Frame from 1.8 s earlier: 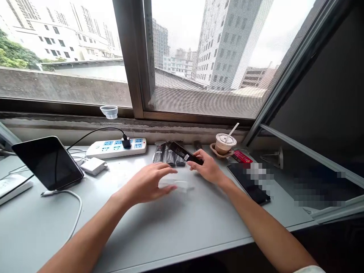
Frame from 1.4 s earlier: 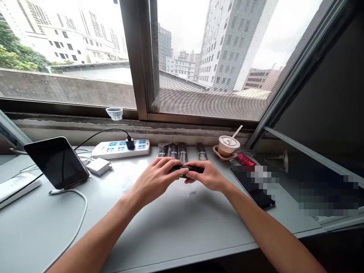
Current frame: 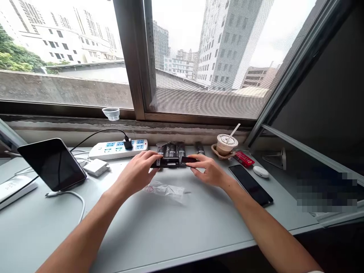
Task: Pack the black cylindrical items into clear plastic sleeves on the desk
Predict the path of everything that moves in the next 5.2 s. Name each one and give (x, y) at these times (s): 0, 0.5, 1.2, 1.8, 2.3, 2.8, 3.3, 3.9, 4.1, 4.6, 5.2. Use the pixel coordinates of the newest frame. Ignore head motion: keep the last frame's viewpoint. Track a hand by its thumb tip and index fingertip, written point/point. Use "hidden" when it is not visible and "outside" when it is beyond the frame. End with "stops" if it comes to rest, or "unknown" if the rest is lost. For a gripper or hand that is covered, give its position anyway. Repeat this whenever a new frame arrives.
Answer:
black remote control: (166, 162) (166, 163) (165, 163) (180, 171) (189, 177) (197, 164) (195, 158) (189, 164) (187, 175) (176, 221) (179, 211)
clear plastic sleeve: (168, 191) (168, 191) (168, 191) (168, 191) (168, 191) (169, 185) (168, 182) (159, 215) (175, 217) (174, 227) (177, 210)
black battery cover: (189, 160) (188, 163) (187, 160) (187, 170) hidden hidden hidden hidden hidden hidden hidden
left hand: (158, 166)/(163, 157) (158, 168)/(164, 158) (159, 168)/(164, 158) (170, 175)/(181, 167) (179, 182)/(189, 174) (166, 189)/(175, 178) (177, 186)/(181, 166) (180, 173)/(181, 164) (180, 167)/(179, 170) (182, 173)/(177, 176) (176, 164)/(172, 159)
right hand: (193, 170)/(184, 164) (192, 170)/(186, 152) (193, 165)/(187, 153) (187, 167)/(184, 166) (189, 177)/(180, 167) (197, 166)/(203, 141) (191, 160)/(204, 143) (188, 164)/(197, 146) (188, 162)/(190, 152) (182, 176)/(182, 180) (183, 172)/(177, 178)

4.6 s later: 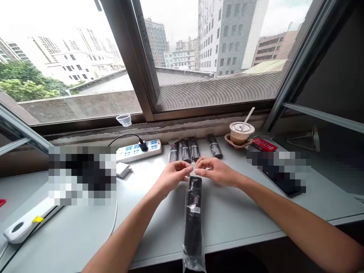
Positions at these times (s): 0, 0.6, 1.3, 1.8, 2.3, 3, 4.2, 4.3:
black remote control: (194, 215) (194, 206) (198, 197) (197, 188) (198, 152) (205, 141) stops
clear plastic sleeve: (194, 220) (195, 204) (199, 196) (197, 188) (199, 152) (205, 141) stops
clear plastic sleeve: (194, 148) (194, 148) (194, 148) (194, 148) hidden hidden (192, 135) (182, 140)
left hand: (196, 167)/(191, 171) (189, 160)/(184, 154) (196, 170)/(188, 167) (199, 171)/(190, 165) (205, 142)/(203, 141) (202, 157)/(197, 150) (169, 116)/(170, 112) (161, 121)/(163, 110)
right hand: (196, 171)/(197, 174) (196, 167)/(192, 173) (197, 173)/(194, 168) (197, 169)/(196, 162) (201, 168)/(201, 169) (207, 161)/(205, 161) (212, 143)/(203, 148) (207, 154)/(201, 150)

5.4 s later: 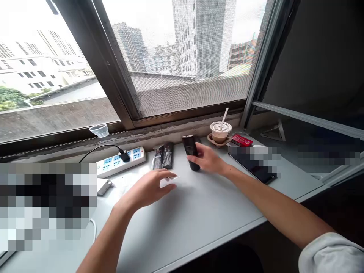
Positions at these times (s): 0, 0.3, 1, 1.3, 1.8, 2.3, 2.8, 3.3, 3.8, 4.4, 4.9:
black remote control: (191, 153) (182, 153) (181, 167) (174, 164) (160, 163) (162, 164) (163, 164) (173, 166) (181, 170) (195, 162) (191, 158)
clear plastic sleeve: (168, 180) (172, 184) (172, 184) (172, 184) (172, 184) (172, 184) (172, 184) (172, 184) (172, 184) (176, 185) (169, 181)
left hand: (175, 185)/(178, 178) (179, 180)/(181, 169) (175, 175)/(182, 165) (169, 172)/(172, 160) (155, 169)/(156, 159) (157, 170)/(158, 160) (157, 170)/(159, 160) (168, 173)/(171, 162) (177, 177)/(182, 166) (171, 190)/(176, 171) (176, 186)/(180, 171)
right hand: (188, 158)/(190, 155) (187, 163)/(188, 156) (185, 171)/(181, 169) (186, 167)/(185, 160) (191, 160)/(188, 162) (190, 162)/(186, 154) (190, 163)/(185, 151) (186, 157)/(187, 163) (187, 162)/(186, 164) (195, 162)/(196, 141) (190, 160)/(196, 138)

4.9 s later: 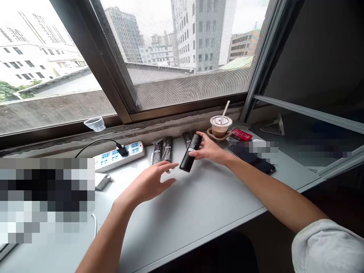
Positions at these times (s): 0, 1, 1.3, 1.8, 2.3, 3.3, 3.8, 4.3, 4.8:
black remote control: (191, 152) (190, 155) (188, 154) (189, 152) (183, 167) (178, 205) (187, 188) (187, 189) (181, 161)
clear plastic sleeve: (169, 176) (173, 178) (157, 208) (159, 205) (179, 209) (178, 205) (187, 188) (187, 189) (181, 161)
left hand: (176, 180)/(180, 165) (178, 182)/(180, 167) (183, 181)/(181, 160) (183, 169)/(181, 158) (181, 162)/(179, 158) (181, 165)/(180, 167) (178, 165)/(179, 155) (182, 165)/(178, 162) (181, 149)/(177, 145)
right hand: (190, 154)/(196, 132) (188, 154)/(194, 131) (185, 159)/(199, 132) (183, 158)/(205, 133) (184, 162)/(183, 142) (184, 158)/(184, 150) (186, 160)/(180, 156) (184, 165)/(185, 162) (189, 153)/(187, 151)

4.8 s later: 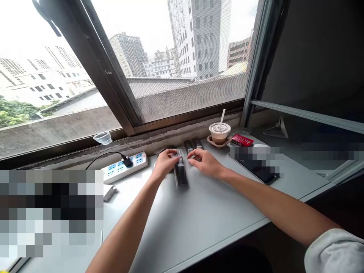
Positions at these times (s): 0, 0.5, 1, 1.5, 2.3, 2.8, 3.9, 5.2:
black remote control: (180, 171) (181, 153) stops
black remote control: (169, 157) (169, 157) (169, 157) (155, 149) (176, 168) (191, 155) (184, 154) (182, 170)
clear plastic sleeve: (180, 171) (181, 153) stops
clear plastic sleeve: (169, 157) (169, 157) (169, 157) (155, 149) (155, 167) (160, 181) (176, 185) (175, 192)
left hand: (182, 157)/(178, 153) (178, 148)/(177, 145) (172, 162)/(164, 159) (147, 149)/(138, 135) (157, 160)/(153, 143) (163, 184)/(165, 178) (173, 190)/(178, 179) (177, 178)/(184, 169)
right hand: (189, 161)/(187, 159) (188, 172)/(185, 171) (186, 174)/(182, 168) (189, 153)/(187, 158) (185, 168)/(182, 164) (192, 153)/(194, 150) (187, 168)/(188, 166) (185, 177)/(177, 169)

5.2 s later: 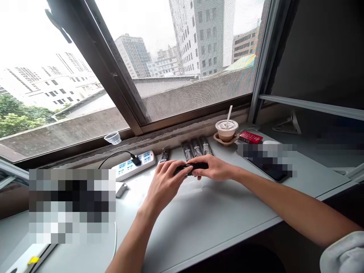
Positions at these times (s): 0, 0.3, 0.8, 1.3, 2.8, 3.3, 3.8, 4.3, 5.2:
black remote control: (189, 168) (185, 167) (178, 166) (172, 165) (187, 171) (195, 175) (200, 150) (199, 155) (188, 175)
clear plastic sleeve: (188, 187) (188, 187) (188, 187) (188, 187) (188, 187) (188, 187) (189, 188) (179, 181) (184, 216)
black battery cover: hidden (195, 163) (194, 161) (190, 158) (194, 168) hidden hidden hidden hidden
left hand: (185, 176)/(192, 167) (180, 175)/(187, 165) (173, 173)/(176, 162) (167, 172)/(169, 161) (183, 179)/(187, 165) (188, 181)/(194, 169) (186, 198)/(190, 176) (188, 192)/(189, 171) (186, 169)/(187, 174)
right hand: (192, 174)/(184, 167) (191, 171)/(188, 163) (196, 165)/(192, 162) (197, 163)/(192, 158) (193, 164)/(196, 164) (194, 174)/(188, 168) (199, 156)/(200, 143) (196, 158)/(206, 135) (192, 164)/(191, 151)

